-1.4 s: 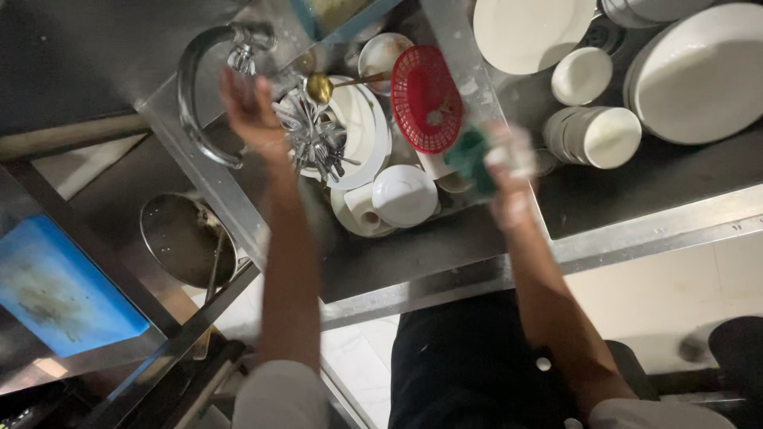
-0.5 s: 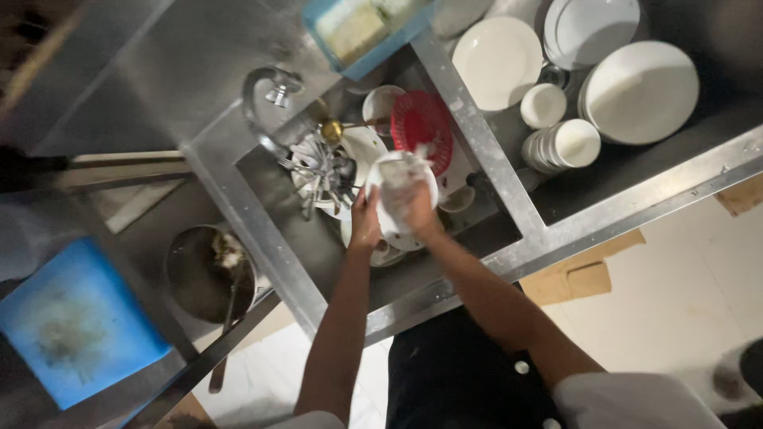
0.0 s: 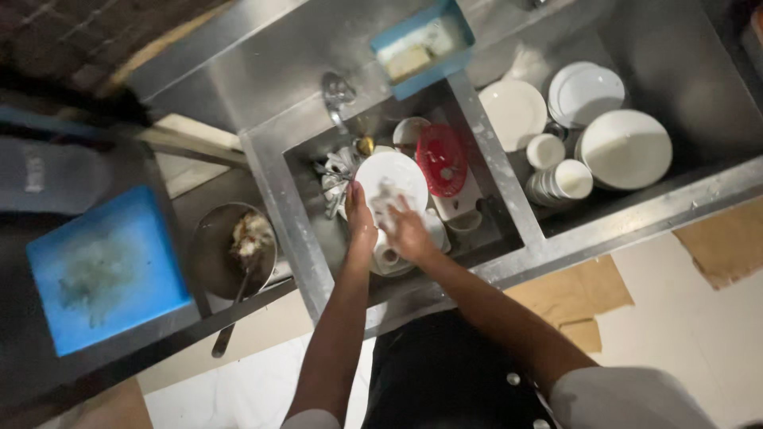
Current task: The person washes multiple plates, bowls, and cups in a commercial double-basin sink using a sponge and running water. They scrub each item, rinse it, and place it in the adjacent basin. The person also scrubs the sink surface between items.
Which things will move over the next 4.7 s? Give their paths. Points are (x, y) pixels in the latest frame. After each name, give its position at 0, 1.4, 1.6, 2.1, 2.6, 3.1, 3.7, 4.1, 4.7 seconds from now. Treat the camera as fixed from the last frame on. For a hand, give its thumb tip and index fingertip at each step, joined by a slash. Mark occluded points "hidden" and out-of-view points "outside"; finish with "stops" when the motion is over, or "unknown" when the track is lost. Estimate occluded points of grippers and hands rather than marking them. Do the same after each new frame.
green soapy sponge: (390, 206) (415, 199) (409, 164) (403, 188) (573, 138) (578, 133) (413, 214) (408, 227) (399, 219)
small white plate: (391, 188) (391, 192) (384, 168) (373, 182) (568, 99) (589, 90) stops
small white plate with food stains: hidden hidden hidden hidden (433, 235) (438, 246) (410, 198) (399, 206) (392, 207)
left hand: (362, 192)/(362, 187) (386, 187)/(376, 172) (392, 177)/(386, 165) (395, 202)/(387, 174) (420, 235)/(412, 228) (423, 243)/(412, 241) (393, 203)/(393, 198) (379, 206)/(384, 200) (368, 201)/(371, 194)
right hand: (396, 217)/(393, 204) (419, 171)/(401, 164) (398, 184)/(396, 174) (398, 192)/(400, 168) (566, 121)/(558, 118) (597, 120)/(580, 120) (418, 235)/(413, 220) (413, 233)/(407, 210) (403, 233)/(401, 216)

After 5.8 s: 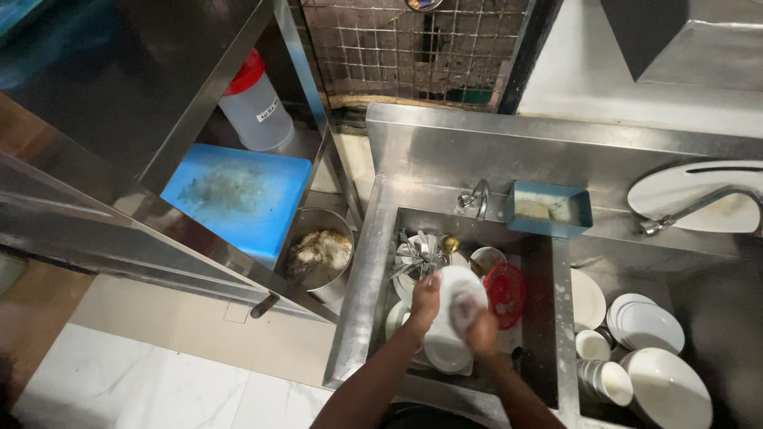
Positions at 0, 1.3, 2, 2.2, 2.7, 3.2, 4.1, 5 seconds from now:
green soapy sponge: (466, 310) (484, 283) (506, 306) (493, 300) (586, 333) (622, 332) (460, 322) (479, 277)
small white plate with food stains: (455, 304) (437, 286) (475, 286) (484, 267) (571, 302) (645, 314) stops
small white plate: (447, 352) (447, 352) (447, 352) (447, 352) (447, 352) (436, 357) (471, 311) (446, 294)
left hand: (443, 275)/(450, 275) (430, 270)/(424, 271) (450, 254)/(439, 246) (455, 266)/(444, 261) (463, 311)/(462, 310) (429, 346)/(420, 328) (449, 314)/(447, 299) (423, 276)/(425, 268)
right hand: (458, 292)/(466, 280) (463, 295)/(475, 279) (489, 286)/(494, 277) (488, 285)/(495, 279) (575, 320)/(575, 319) (624, 311)/(611, 309) (457, 325)/(461, 313) (456, 297)/(458, 291)

